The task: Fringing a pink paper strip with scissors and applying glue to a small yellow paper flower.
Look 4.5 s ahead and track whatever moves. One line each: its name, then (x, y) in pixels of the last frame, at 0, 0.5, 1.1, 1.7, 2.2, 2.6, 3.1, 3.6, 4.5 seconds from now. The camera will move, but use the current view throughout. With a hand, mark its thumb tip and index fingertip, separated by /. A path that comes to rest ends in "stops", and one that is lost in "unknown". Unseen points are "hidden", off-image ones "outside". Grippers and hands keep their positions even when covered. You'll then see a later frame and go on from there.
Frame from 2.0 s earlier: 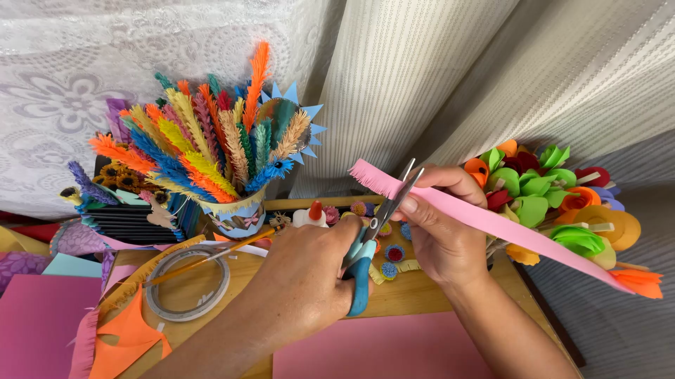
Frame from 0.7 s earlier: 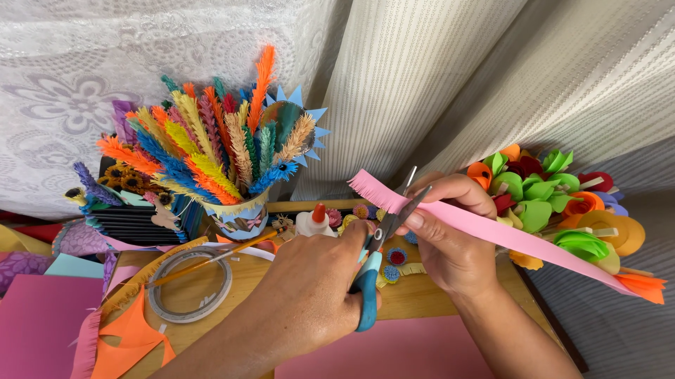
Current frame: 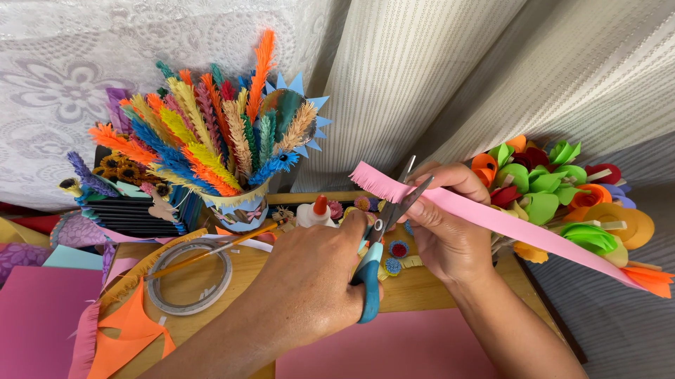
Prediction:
long pink paper strip: (493, 219) (495, 219) (494, 221) (499, 227) stops
left hand: (363, 278)/(359, 229) (361, 274)/(357, 240) (367, 277)/(364, 239) (363, 278)/(360, 244) (354, 273)/(359, 235) (353, 271)/(354, 238) (356, 266)/(358, 229) (365, 269)/(370, 238) (360, 273)/(361, 238)

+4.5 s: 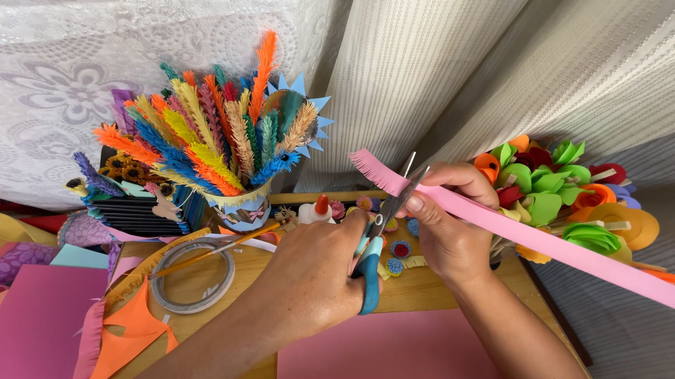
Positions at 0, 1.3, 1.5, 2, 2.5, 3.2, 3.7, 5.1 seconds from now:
left hand: (362, 272)/(363, 236) (357, 275)/(365, 223) (356, 273)/(363, 210) (352, 271)/(361, 222) (353, 270)/(356, 233) (353, 270)/(359, 230) (350, 271)/(360, 223) (356, 270)/(360, 235)
right hand: (410, 201)/(427, 184) (423, 197)/(442, 173) (427, 192)/(439, 178) (423, 192)/(435, 180) (415, 194)/(431, 184) (413, 193)/(431, 182) (414, 193)/(432, 182) (422, 194)/(438, 182)

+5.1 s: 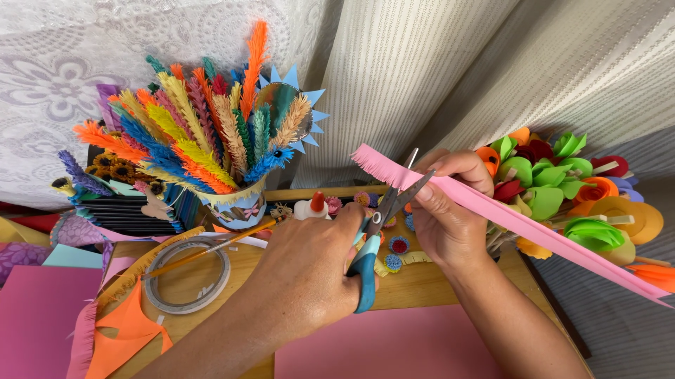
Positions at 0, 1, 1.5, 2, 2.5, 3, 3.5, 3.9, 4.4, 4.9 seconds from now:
left hand: (353, 268)/(357, 232) (351, 268)/(358, 229) (350, 268)/(357, 232) (349, 269)/(354, 233) (348, 270)/(359, 227) (350, 266)/(357, 228) (346, 272)/(355, 225) (352, 267)/(355, 231) (346, 273)/(356, 216) (346, 274)/(355, 219)

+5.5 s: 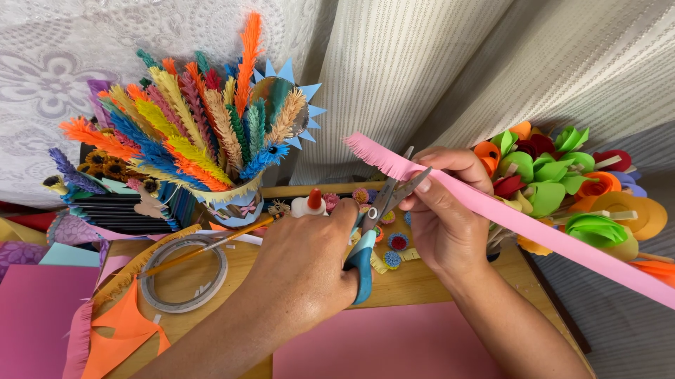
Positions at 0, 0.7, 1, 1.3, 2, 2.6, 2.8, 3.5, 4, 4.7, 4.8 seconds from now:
left hand: (342, 268)/(346, 217) (348, 265)/(352, 226) (350, 265)/(351, 229) (346, 268)/(350, 229) (345, 263)/(351, 218) (342, 255)/(346, 224) (344, 264)/(350, 229) (342, 258)/(345, 228) (342, 258)/(347, 228) (351, 267)/(356, 224) (350, 266)/(356, 228)
right hand: (422, 182)/(427, 168) (408, 187)/(420, 177) (407, 189)/(421, 178) (408, 183)/(423, 176) (408, 183)/(423, 174) (406, 185)/(422, 173) (406, 187)/(422, 176) (407, 184)/(424, 174) (406, 187)/(422, 173) stops

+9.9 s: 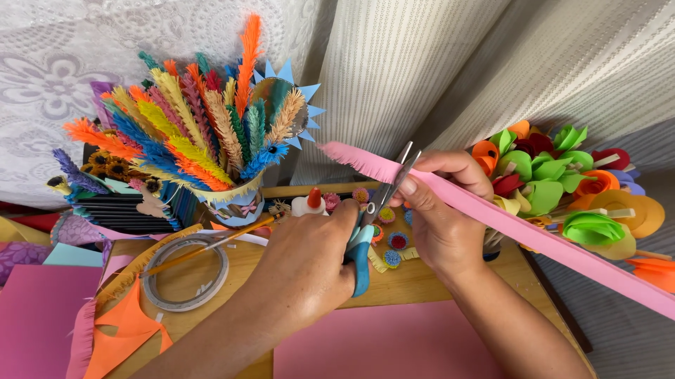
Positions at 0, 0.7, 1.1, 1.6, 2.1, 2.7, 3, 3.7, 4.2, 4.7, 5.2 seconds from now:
left hand: (342, 257)/(350, 219) (351, 266)/(355, 233) (350, 262)/(352, 232) (355, 261)/(355, 230) (348, 259)/(349, 232) (349, 263)/(347, 234) (341, 260)/(352, 223) (353, 261)/(350, 231) (357, 261)/(356, 231) (342, 258)/(348, 229) (346, 254)/(347, 230)

